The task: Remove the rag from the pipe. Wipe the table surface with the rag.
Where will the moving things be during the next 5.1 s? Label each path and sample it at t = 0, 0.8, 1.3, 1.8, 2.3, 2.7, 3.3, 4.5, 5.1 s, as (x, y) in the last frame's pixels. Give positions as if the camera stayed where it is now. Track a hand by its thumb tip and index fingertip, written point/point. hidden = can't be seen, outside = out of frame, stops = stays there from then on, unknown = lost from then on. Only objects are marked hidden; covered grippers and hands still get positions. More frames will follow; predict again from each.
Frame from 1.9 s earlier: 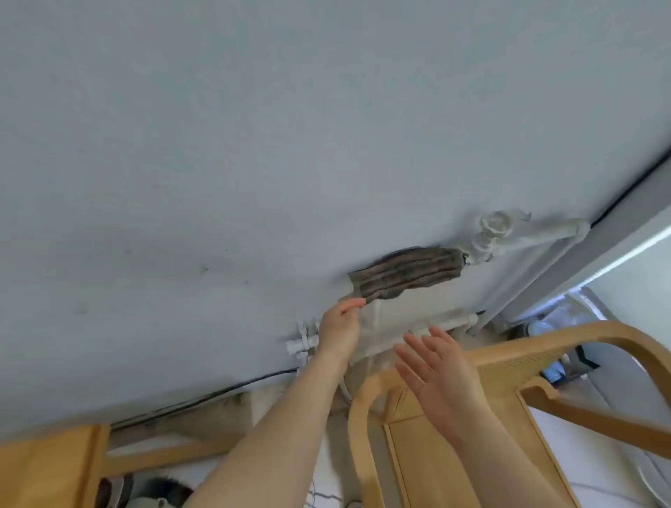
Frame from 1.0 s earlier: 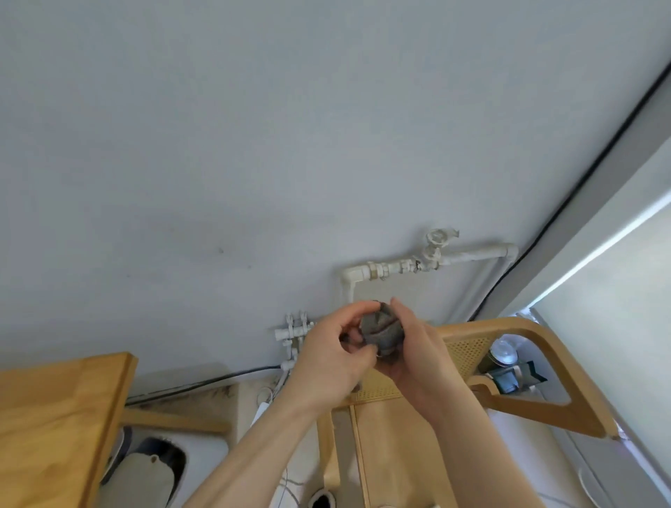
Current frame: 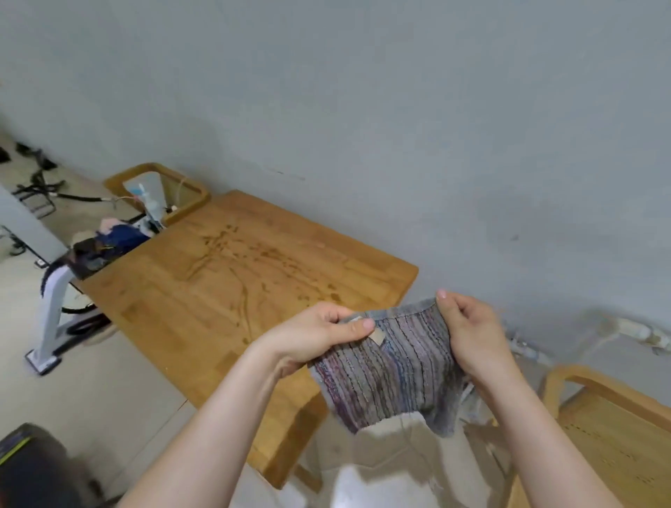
gray striped rag: (390, 364) (261, 422) (270, 415) (273, 412) (236, 388) (181, 357) (237, 394) (146, 314) (121, 287)
left hand: (374, 325)/(375, 342) (255, 435)/(239, 464) (279, 425)/(274, 404) (282, 424)/(277, 400) (227, 412)/(237, 373) (153, 379)/(176, 355) (218, 400)/(233, 383) (125, 313)/(133, 309) (95, 282)/(105, 277)
right hand: (434, 287)/(437, 324) (308, 398)/(317, 411) (282, 405)/(291, 392) (282, 411)/(295, 390) (236, 402)/(253, 371) (160, 375)/(194, 339) (242, 413)/(256, 379) (124, 322)/(160, 304) (102, 301)/(126, 278)

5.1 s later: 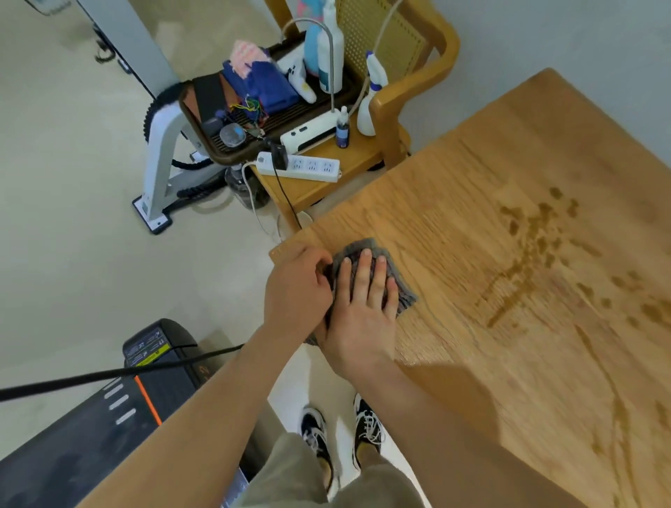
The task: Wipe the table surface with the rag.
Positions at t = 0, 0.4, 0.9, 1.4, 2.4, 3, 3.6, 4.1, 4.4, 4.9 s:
gray striped rag: (354, 291) (330, 260) (346, 295) (349, 280) (349, 259) (420, 325) (455, 328) (460, 338) (382, 256) (350, 256)
left hand: (314, 273)/(329, 262) (330, 212)/(334, 208) (340, 273)/(345, 277) (328, 249)/(357, 246) (398, 178)/(402, 173) (399, 175)/(393, 178) stops
right hand: (318, 305)/(353, 262) (312, 255)/(350, 234) (321, 300)/(372, 303) (330, 277)/(379, 295) (349, 234)/(388, 234) (426, 300)/(459, 292) (477, 308)/(527, 325) (479, 315)/(518, 328) (377, 231)/(410, 224) (350, 229)/(390, 229)

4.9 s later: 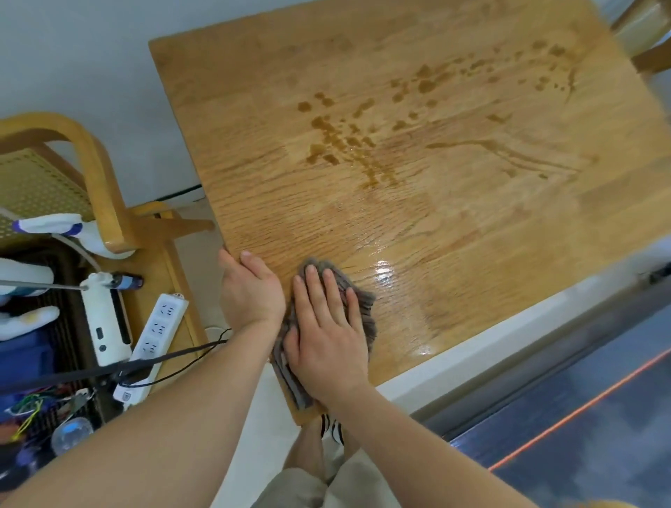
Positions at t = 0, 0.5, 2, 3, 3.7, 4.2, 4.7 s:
gray striped rag: (323, 329) (447, 282) (261, 204) (283, 152) (214, 71) (247, 141) (248, 159)
left hand: (239, 253)/(233, 254) (239, 252)/(231, 254) (188, 150)/(208, 177) (181, 130)/(199, 152) (182, 126)/(203, 146) (188, 128)/(202, 143) (184, 144)/(210, 153)
right hand: (293, 322)/(301, 278) (432, 262)/(457, 233) (231, 198)/(224, 164) (259, 143)/(257, 110) (187, 53)/(178, 24) (229, 145)/(206, 116) (213, 158)/(211, 121)

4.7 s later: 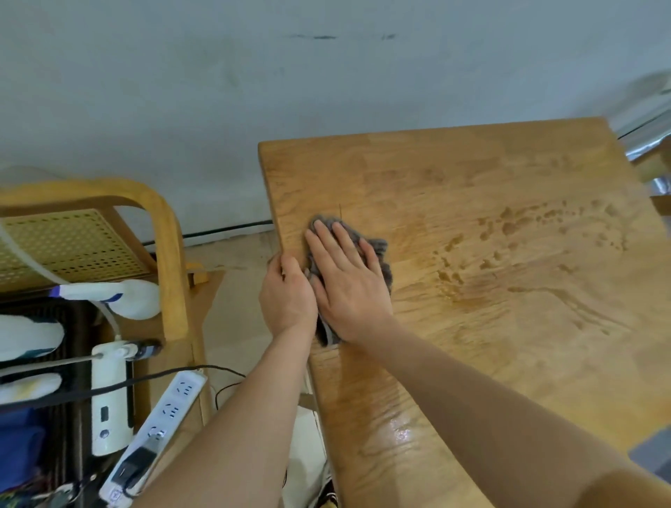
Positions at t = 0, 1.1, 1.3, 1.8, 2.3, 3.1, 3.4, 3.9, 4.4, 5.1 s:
gray striped rag: (346, 277) (374, 166) (339, 231) (351, 209) (378, 268) (448, 359) (432, 286) (416, 183) (450, 277) (452, 272)
left hand: (285, 253)/(300, 256) (308, 269)/(280, 270) (307, 274)/(282, 277) (305, 271)/(286, 277) (306, 270)/(292, 282) (307, 269)/(285, 276) (319, 274)/(281, 257) (415, 269)/(387, 240) (408, 282)/(380, 251) (406, 280)/(378, 251)
right hand: (312, 270)/(313, 230) (357, 148)/(368, 118) (318, 227)/(306, 188) (332, 196)/(331, 159) (357, 261)/(351, 223) (425, 355)/(413, 312) (415, 276)/(408, 236) (401, 173)/(400, 139) (428, 280)/(415, 242) (431, 275)/(417, 239)

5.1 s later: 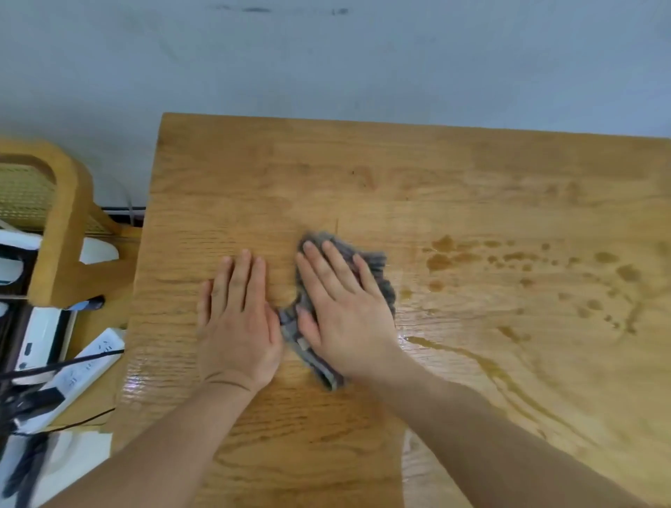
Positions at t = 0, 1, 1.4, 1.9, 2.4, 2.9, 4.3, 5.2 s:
gray striped rag: (335, 308) (430, 178) (342, 371) (341, 273) (378, 327) (409, 437) (540, 389) (416, 388)
left hand: (267, 302)/(255, 262) (268, 302)/(256, 261) (268, 301)/(256, 261) (266, 304)/(255, 262) (267, 304)/(257, 264) (343, 371)/(342, 320) stops
right hand: (303, 305)/(306, 258) (411, 160)/(431, 130) (316, 379)/(302, 329) (315, 262)/(323, 218) (356, 312)/(373, 268) (396, 410)/(431, 374) (544, 366)/(578, 342) (393, 376)/(392, 324)

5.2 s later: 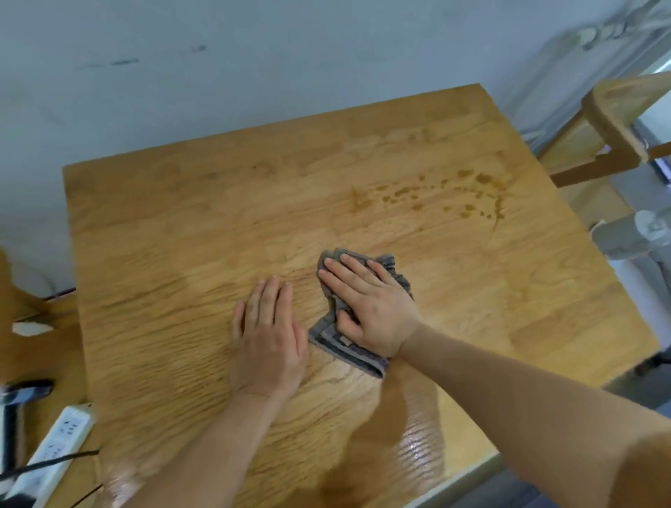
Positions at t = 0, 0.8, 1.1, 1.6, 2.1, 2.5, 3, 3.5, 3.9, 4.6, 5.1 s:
gray striped rag: (361, 312) (318, 159) (310, 157) (341, 161) (345, 232) (337, 185) (358, 134) (385, 233) (362, 140) (396, 191) (407, 235)
left hand: (293, 317)/(284, 286) (296, 245)/(285, 228) (296, 243)/(283, 230) (295, 238)/(284, 227) (294, 241)/(282, 228) (294, 241)/(282, 228) (294, 239)/(284, 225) (294, 238)/(283, 224) (294, 242)/(283, 228) (360, 249)/(330, 221) (352, 252)/(327, 226)
right hand: (340, 309)/(325, 271) (296, 153)/(289, 123) (291, 150)/(288, 124) (322, 157)/(316, 129) (325, 238)/(307, 209) (319, 179)/(319, 151) (344, 121)/(345, 102) (368, 238)/(347, 211) (344, 127)/(346, 107) (378, 183)/(375, 155) (386, 235)/(373, 205)

